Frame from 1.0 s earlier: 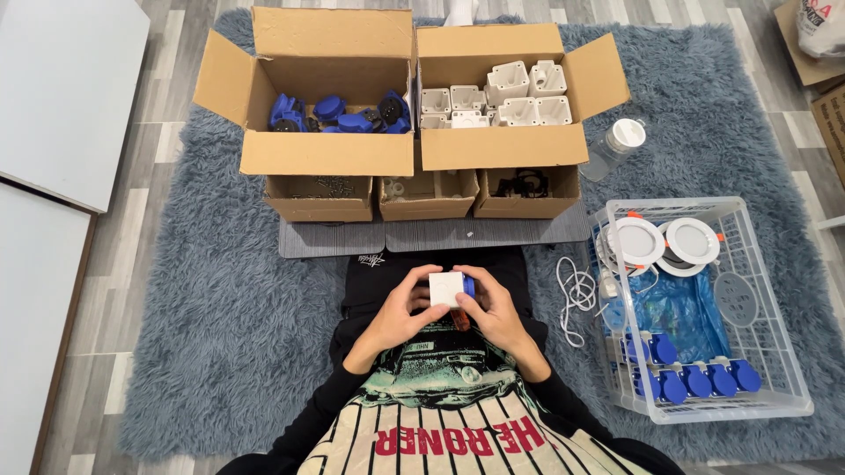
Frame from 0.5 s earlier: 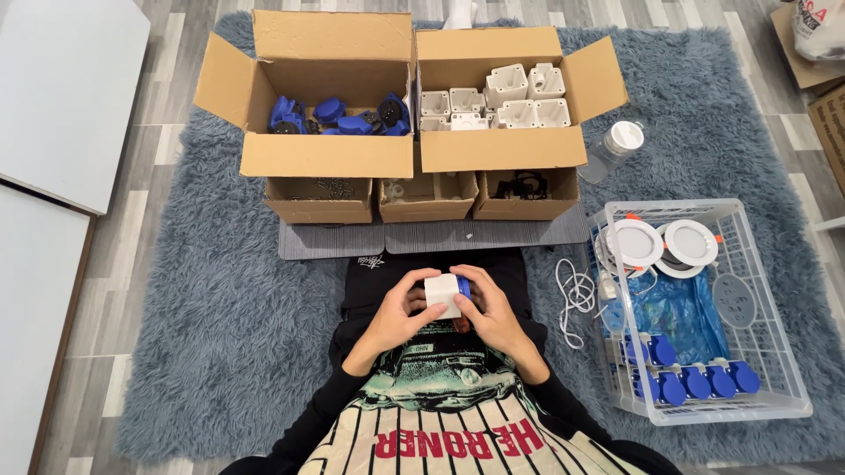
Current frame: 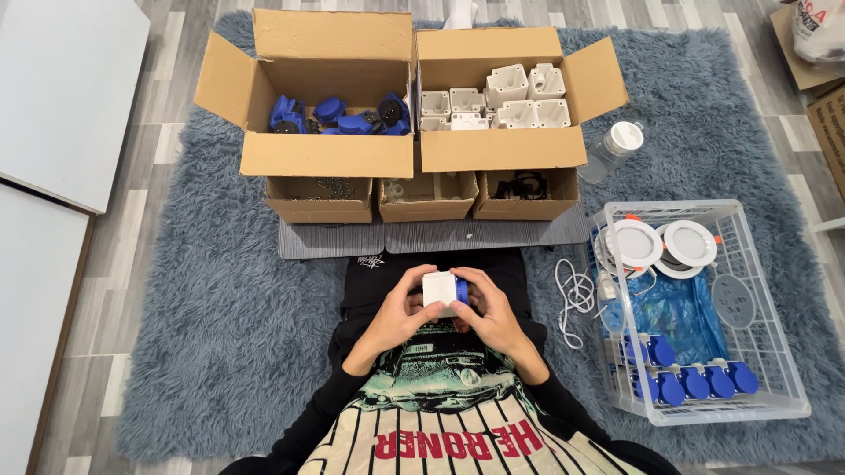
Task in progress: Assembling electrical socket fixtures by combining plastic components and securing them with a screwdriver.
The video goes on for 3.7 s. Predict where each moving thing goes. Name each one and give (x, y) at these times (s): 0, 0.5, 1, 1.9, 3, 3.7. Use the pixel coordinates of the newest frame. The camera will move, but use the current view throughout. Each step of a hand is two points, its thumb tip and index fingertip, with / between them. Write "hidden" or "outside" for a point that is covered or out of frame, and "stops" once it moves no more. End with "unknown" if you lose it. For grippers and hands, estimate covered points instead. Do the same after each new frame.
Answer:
left hand: (442, 308)/(435, 268) (445, 312)/(433, 266) (432, 293)/(437, 274) (445, 312)/(438, 276) (437, 300)/(441, 276) (441, 302)/(434, 265)

